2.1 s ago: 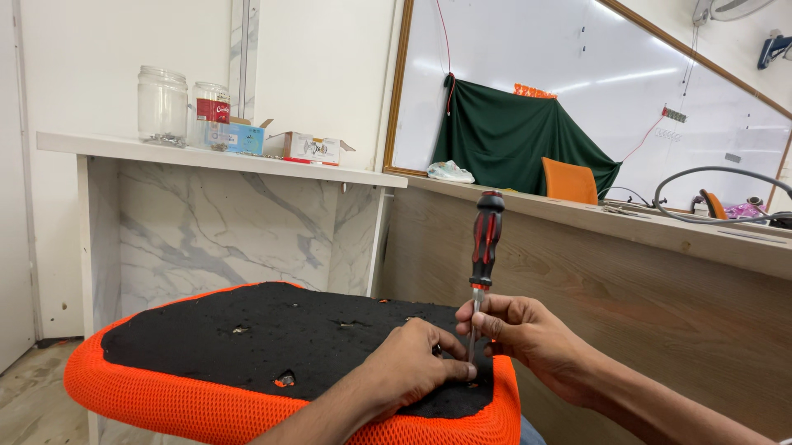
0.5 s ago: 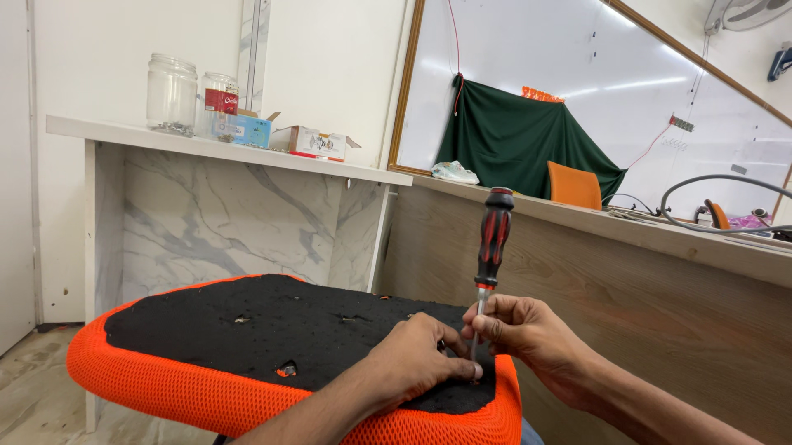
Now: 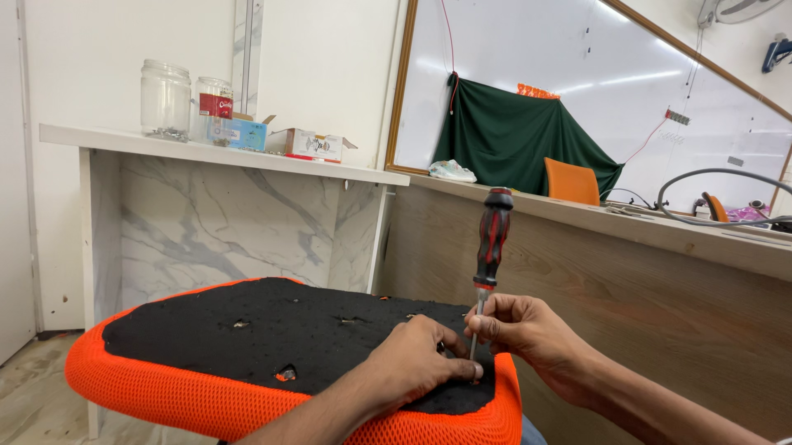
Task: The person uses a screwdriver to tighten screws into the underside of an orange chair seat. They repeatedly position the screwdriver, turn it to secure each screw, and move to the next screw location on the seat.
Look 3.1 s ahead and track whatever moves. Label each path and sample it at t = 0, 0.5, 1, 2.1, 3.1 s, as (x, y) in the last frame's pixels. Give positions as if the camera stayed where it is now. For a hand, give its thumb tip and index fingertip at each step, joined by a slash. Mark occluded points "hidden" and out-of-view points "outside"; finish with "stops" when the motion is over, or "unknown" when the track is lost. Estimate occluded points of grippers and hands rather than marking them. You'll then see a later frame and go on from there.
red and black screwdriver: (489, 261) (483, 261) (480, 263) (489, 261) (480, 306)
orange chair seat with black underside: (295, 352) (295, 352) (295, 352) (306, 348) (347, 353)
left hand: (478, 378)/(469, 370) (475, 382)/(463, 371) (473, 383)/(464, 372) (235, 322)/(233, 324) (167, 339)/(106, 360)
right hand: (472, 317)/(473, 328) (471, 317)/(470, 327) (468, 316)/(473, 326) (489, 303)/(481, 312) (508, 315)/(506, 334)

